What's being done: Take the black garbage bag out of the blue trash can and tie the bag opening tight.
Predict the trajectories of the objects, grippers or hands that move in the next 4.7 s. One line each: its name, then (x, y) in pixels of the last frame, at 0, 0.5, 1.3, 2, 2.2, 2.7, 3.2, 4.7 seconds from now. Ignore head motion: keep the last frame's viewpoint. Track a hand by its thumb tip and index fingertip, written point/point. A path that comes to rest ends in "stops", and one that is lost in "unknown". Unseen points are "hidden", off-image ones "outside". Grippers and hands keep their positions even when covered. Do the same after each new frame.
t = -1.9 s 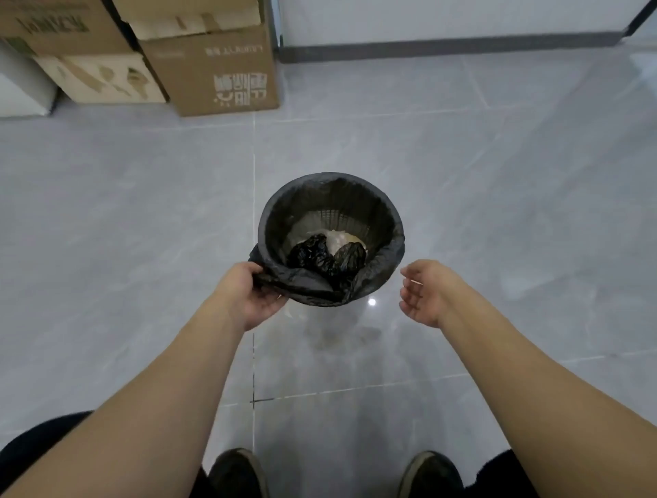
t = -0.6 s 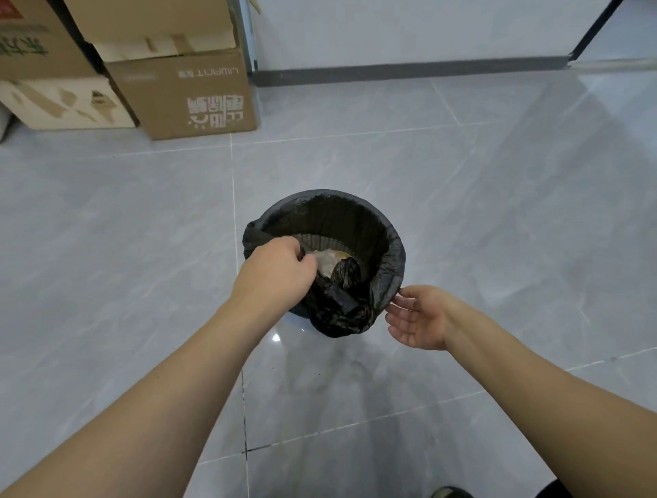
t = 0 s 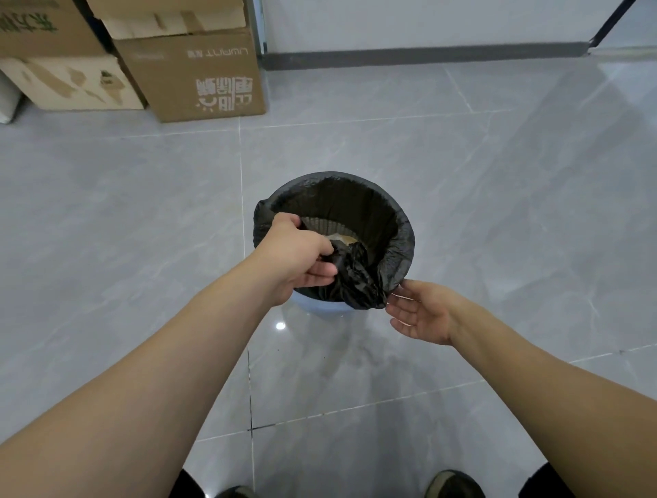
black garbage bag: (339, 241) (340, 242) (347, 232) (337, 233) (337, 229) (332, 220) (333, 226) (361, 199)
left hand: (328, 249)/(305, 219) (330, 263)/(320, 195) (317, 214)/(309, 220) (250, 216)/(254, 222) (259, 196)/(265, 194) (244, 159)/(278, 151) (257, 169)/(267, 181) (302, 203)/(310, 165)
right hand: (393, 283)/(388, 291) (383, 293)/(381, 297) (438, 194)/(419, 194) (397, 199)/(389, 202) (398, 173)/(388, 174) (407, 152)/(388, 151) (411, 150)/(410, 169) (423, 189)/(411, 133)

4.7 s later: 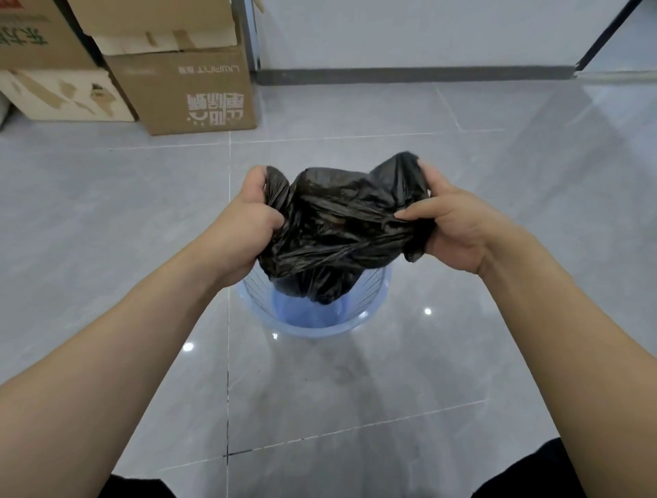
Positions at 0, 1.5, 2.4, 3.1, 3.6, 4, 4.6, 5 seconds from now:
black garbage bag: (337, 228) (447, 322) (412, 340) (427, 348) (400, 369) (402, 365) (548, 302) (501, 337)
left hand: (277, 231)/(284, 195) (412, 373)/(403, 360) (320, 367)/(323, 373) (366, 339)/(364, 344) (375, 334)/(368, 326) (318, 402)/(318, 398) (477, 259)/(478, 257) (442, 387)/(423, 394)
right hand: (398, 219)/(388, 163) (485, 244)/(462, 238) (514, 252)/(499, 259) (537, 248)/(515, 232) (441, 331)/(437, 301) (450, 355)/(483, 330) (616, 266)/(635, 277) (550, 415)/(565, 428)

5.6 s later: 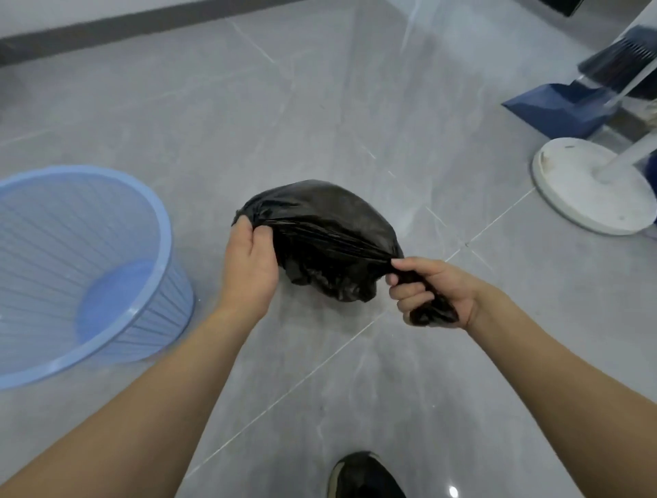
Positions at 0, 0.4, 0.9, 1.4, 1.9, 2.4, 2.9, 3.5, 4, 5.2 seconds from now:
black garbage bag: (323, 239) (307, 250) (310, 254) (295, 256) (284, 265) (281, 279) (293, 265) (289, 273) (292, 264) (313, 272)
left hand: (263, 225)/(276, 227) (265, 315)/(265, 325) (321, 332)/(315, 334) (254, 312)/(239, 326) (232, 318)/(228, 318) (247, 320)/(233, 329) (258, 280)/(256, 284) (251, 255)/(262, 255) (252, 225)/(265, 225) (283, 252)/(285, 245)
right hand: (390, 269)/(394, 284) (370, 244)/(364, 246) (355, 225)/(341, 202) (311, 250)/(293, 233) (280, 299)/(253, 276) (296, 327)/(277, 319) (305, 305)/(283, 288) (299, 289)/(309, 282) (321, 254)/(306, 248) (328, 258)/(318, 258)

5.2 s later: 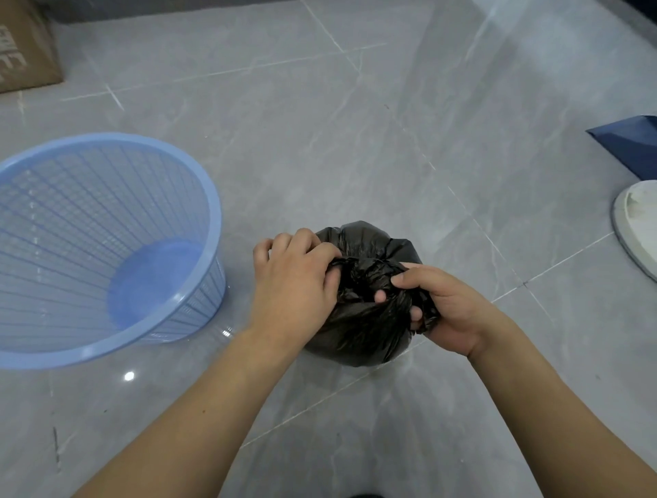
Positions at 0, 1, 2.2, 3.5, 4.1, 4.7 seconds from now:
black garbage bag: (364, 294) (357, 296) (352, 299) (356, 293) (351, 294) (354, 317)
left hand: (333, 265)/(335, 256) (329, 257)/(331, 247) (326, 283)/(346, 287) (321, 289)/(326, 284) (292, 248)/(310, 254) (324, 301)/(289, 339)
right hand: (386, 284)/(374, 281) (379, 285)/(376, 294) (362, 277)/(383, 295) (385, 271)/(369, 262) (406, 234)/(403, 246) (391, 250)/(407, 272)

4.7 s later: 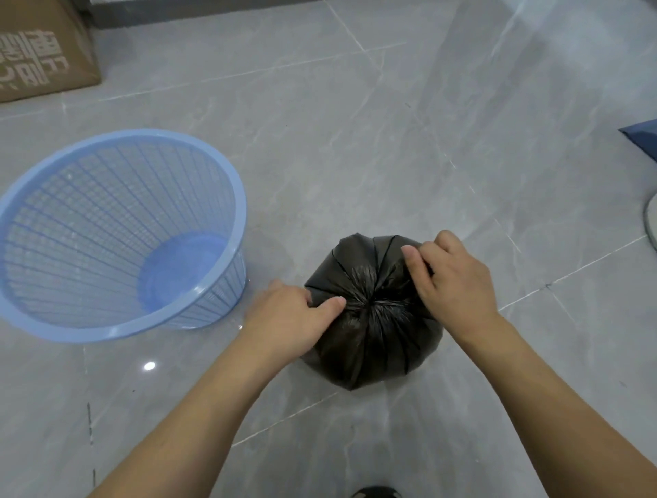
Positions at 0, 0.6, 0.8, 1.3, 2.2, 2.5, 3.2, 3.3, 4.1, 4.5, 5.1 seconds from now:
black garbage bag: (372, 310) (356, 266) (369, 288) (389, 297) (368, 294) (363, 300) (354, 313) (356, 309) (376, 305) (376, 309) (379, 319)
left hand: (342, 293)/(307, 328) (286, 232)/(295, 253) (294, 248)/(305, 263) (346, 274)/(343, 288) (361, 318)/(362, 323) (324, 298)/(340, 298) (346, 258)/(337, 257) (344, 259)/(336, 259) (356, 251)/(367, 251) (368, 275)/(360, 256) (366, 287)/(366, 286)
right hand: (410, 245)/(426, 268) (416, 226)/(441, 246) (398, 267)/(445, 310) (434, 247)/(478, 268) (384, 286)/(373, 285) (368, 297)/(370, 297) (347, 304)/(359, 306) (362, 301)/(366, 293) (400, 282)/(390, 267) (399, 276)/(394, 266) (382, 290)/(384, 301)

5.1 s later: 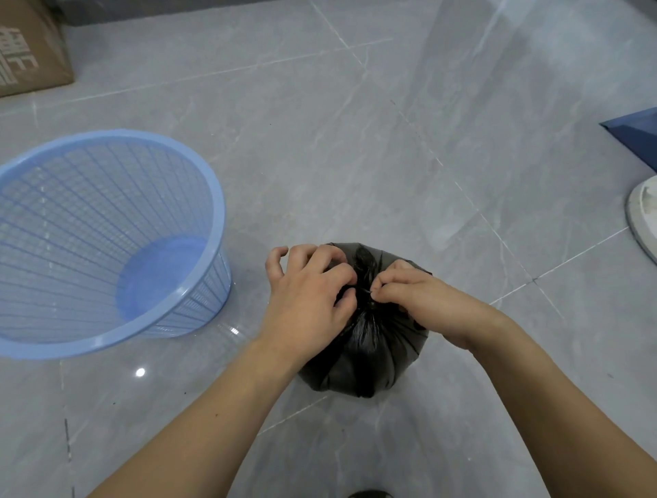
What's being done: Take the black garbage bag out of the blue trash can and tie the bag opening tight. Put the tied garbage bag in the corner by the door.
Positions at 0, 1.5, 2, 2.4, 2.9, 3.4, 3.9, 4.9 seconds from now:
black garbage bag: (365, 320) (364, 317) (370, 314) (361, 313) (368, 305) (353, 293) (401, 276) hidden
left hand: (352, 289)/(352, 287) (375, 301)/(361, 282) (367, 283)/(363, 287) (352, 259)/(352, 265) (318, 265)/(322, 278) (298, 263)/(297, 250) (363, 218)/(359, 223) unknown
right hand: (368, 291)/(370, 302) (392, 277)/(381, 269) (390, 268)/(383, 261) (392, 263)/(387, 256) (418, 253)/(409, 248) (406, 250)/(406, 231) (455, 257)/(450, 255) unknown

